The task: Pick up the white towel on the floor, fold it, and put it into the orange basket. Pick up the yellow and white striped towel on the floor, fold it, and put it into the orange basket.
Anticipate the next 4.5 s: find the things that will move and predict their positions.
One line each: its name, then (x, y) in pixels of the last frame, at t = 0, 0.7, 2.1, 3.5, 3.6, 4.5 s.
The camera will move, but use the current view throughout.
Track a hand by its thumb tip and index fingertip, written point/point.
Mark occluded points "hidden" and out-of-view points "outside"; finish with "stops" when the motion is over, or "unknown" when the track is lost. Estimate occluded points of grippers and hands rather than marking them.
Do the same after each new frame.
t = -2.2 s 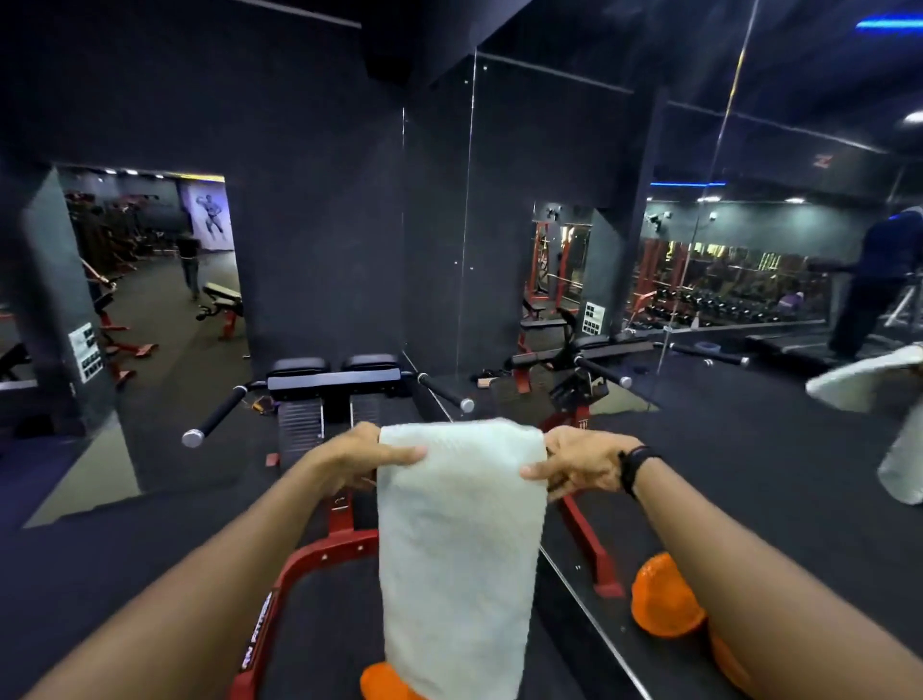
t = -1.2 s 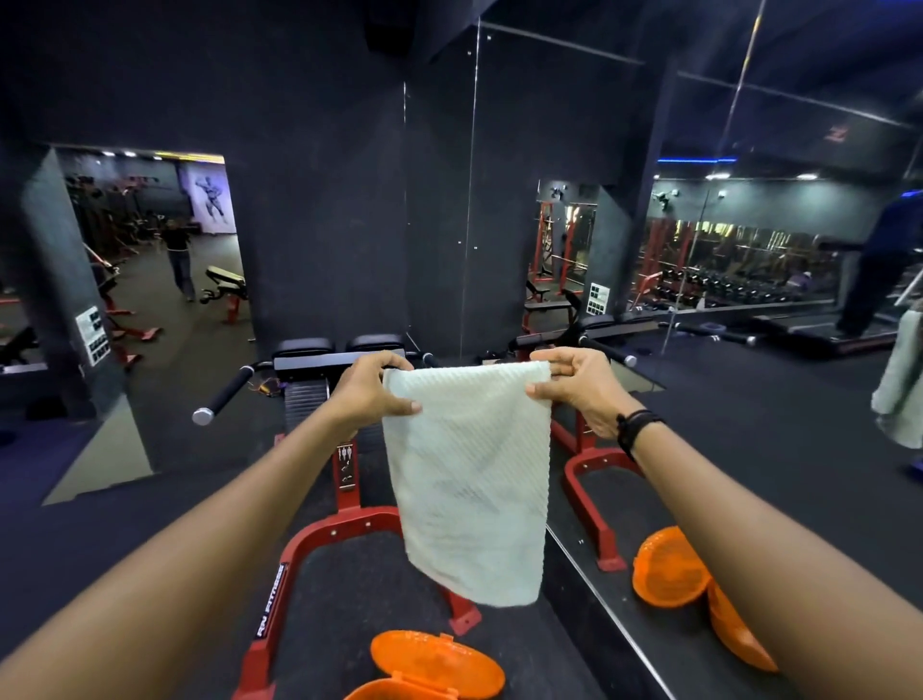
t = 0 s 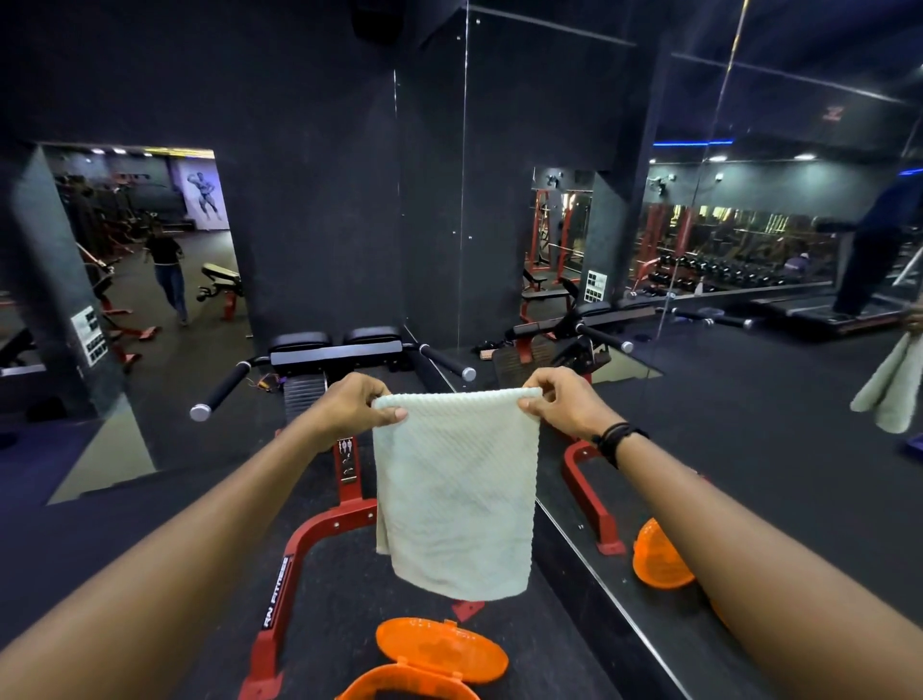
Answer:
small white towel: (457, 491) (449, 461) (465, 526) outside stops
left hand: (408, 421)/(390, 424) (401, 449)/(389, 398) (372, 515)/(366, 512) (370, 631)/(367, 619) (374, 590)/(368, 578) (314, 427)/(300, 407)
right hand: (522, 407)/(526, 406) (498, 436)/(499, 390) (473, 496)/(479, 485) (444, 625)/(454, 610) (443, 578)/(454, 564) (399, 398)/(414, 380)

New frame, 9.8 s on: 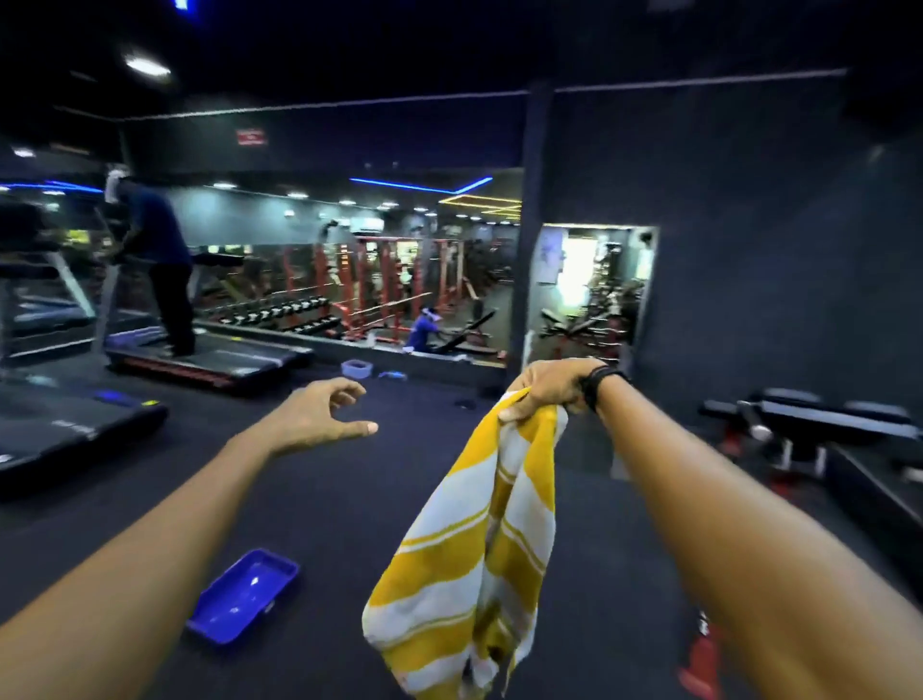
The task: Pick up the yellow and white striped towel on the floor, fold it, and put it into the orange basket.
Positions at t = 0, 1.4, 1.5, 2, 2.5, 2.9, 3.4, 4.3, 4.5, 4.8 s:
yellow and white striped towel: (473, 556) outside outside outside outside outside outside outside outside outside
left hand: (378, 431)/(368, 399) outside outside outside outside outside outside outside outside outside
right hand: (500, 424)/(503, 425) outside outside outside outside outside outside outside outside outside

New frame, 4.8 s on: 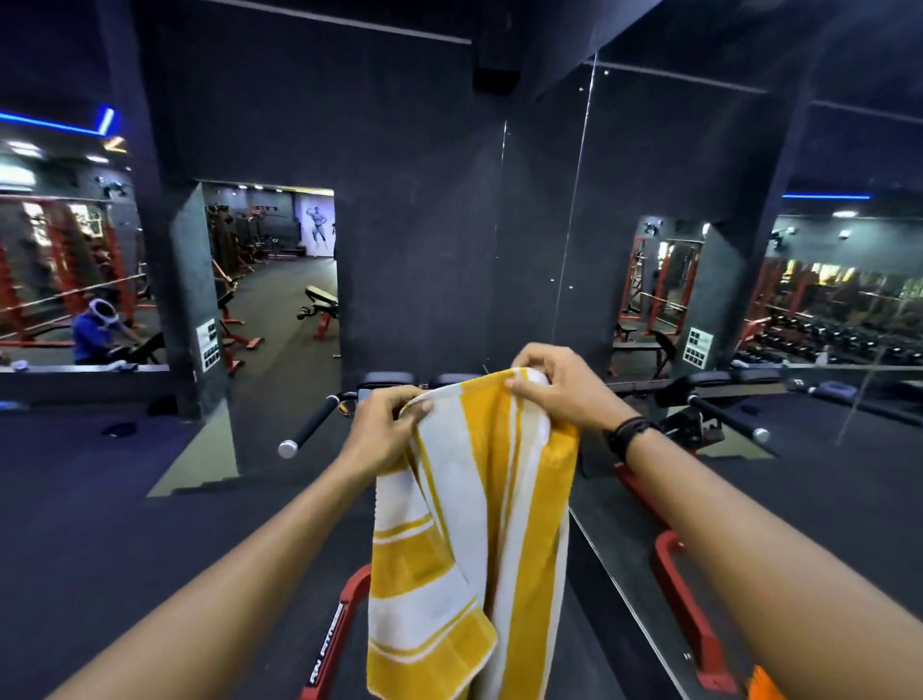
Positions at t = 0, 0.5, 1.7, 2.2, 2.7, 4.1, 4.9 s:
yellow and white striped towel: (469, 534) (478, 543) (489, 525) (464, 535) (469, 539) (415, 490) (449, 454)
left hand: (436, 400)/(435, 413) (412, 421)/(413, 434) (402, 466)/(391, 474) (474, 419)/(483, 425) (522, 468)/(489, 415) (307, 311)/(313, 323) (383, 361)/(374, 350)
right hand: (503, 382)/(515, 379) (501, 377)/(515, 386) (530, 378)/(537, 378) (481, 416)/(489, 405) (494, 409)/(502, 400) (536, 363)/(558, 359) (545, 363)/(543, 361)

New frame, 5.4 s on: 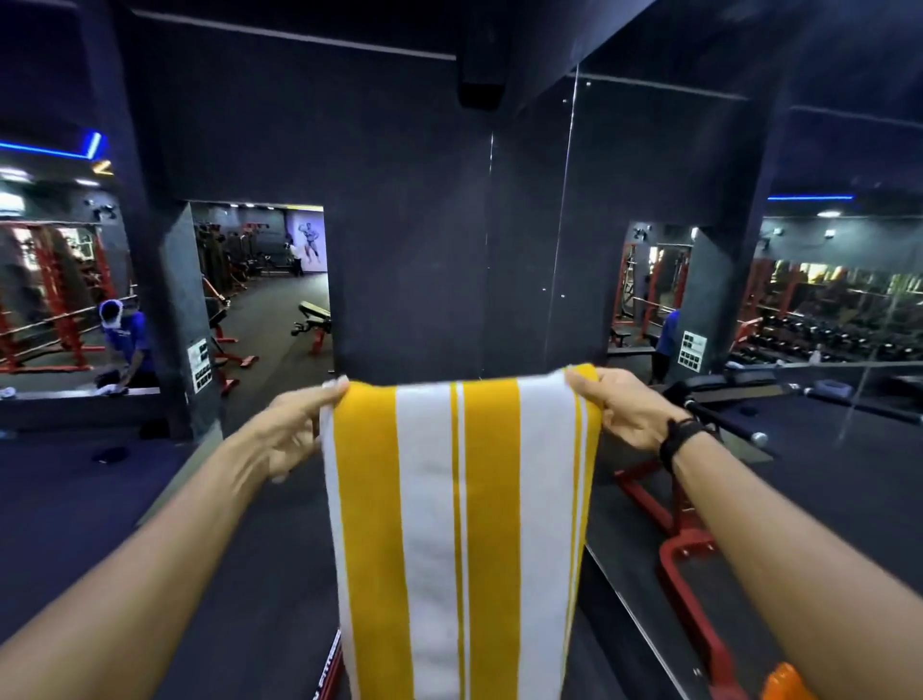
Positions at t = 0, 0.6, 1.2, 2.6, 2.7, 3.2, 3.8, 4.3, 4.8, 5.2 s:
yellow and white striped towel: (459, 534) (463, 529) (458, 561) (455, 555) (456, 558) (453, 512) (437, 539) (450, 527) (457, 533) (459, 530)
left hand: (358, 394)/(360, 408) (374, 490)/(371, 482) (369, 445)/(348, 454) (371, 419)/(360, 387) (372, 418)/(362, 396) (367, 361)/(355, 346) (348, 448)/(342, 455) (367, 462)/(344, 408) (376, 464)/(364, 437) (377, 455)/(360, 450)
right hand: (562, 385)/(549, 394) (570, 475)/(552, 461) (563, 442)/(558, 442) (564, 413)/(572, 390) (565, 417)/(573, 401) (575, 378)/(578, 367) (539, 448)/(535, 441) (551, 463)/(564, 397) (556, 453)/(564, 438) (557, 437)/(568, 427)

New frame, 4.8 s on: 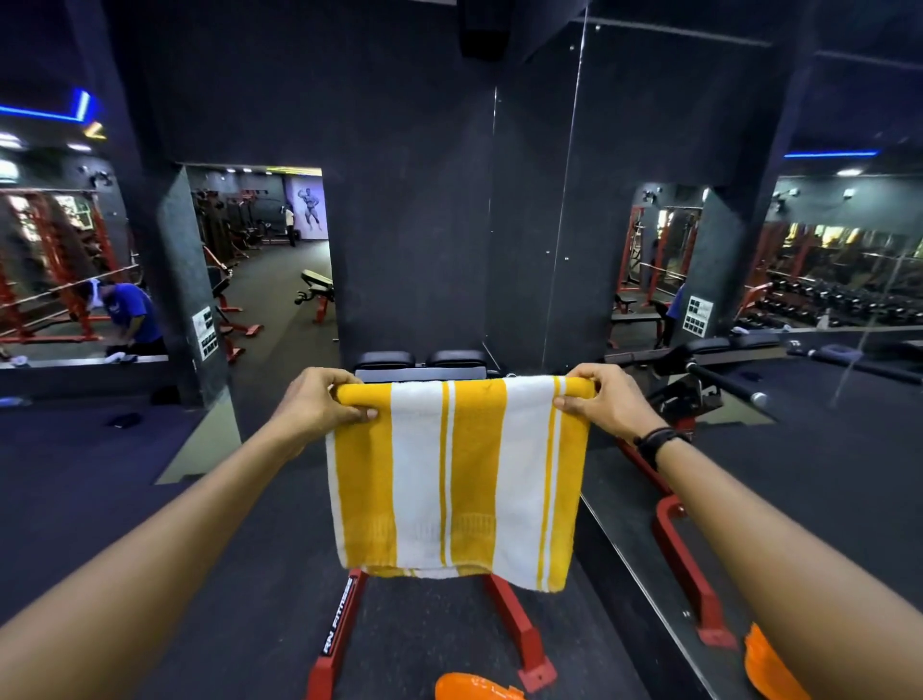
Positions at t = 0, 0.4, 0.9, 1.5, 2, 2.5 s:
yellow and white striped towel: (456, 479) (458, 473) (478, 490) (474, 503) (448, 460) (480, 456)
left hand: (377, 414)/(365, 389) (376, 401)/(361, 400) (446, 403)/(433, 409) (449, 431)/(445, 423) (380, 374)/(392, 360) (352, 410)/(350, 397)
right hand: (553, 404)/(561, 390) (553, 388)/(565, 378) (475, 392)/(504, 393) (464, 430)/(480, 394) (511, 506)/(503, 473) (523, 424)/(528, 401)

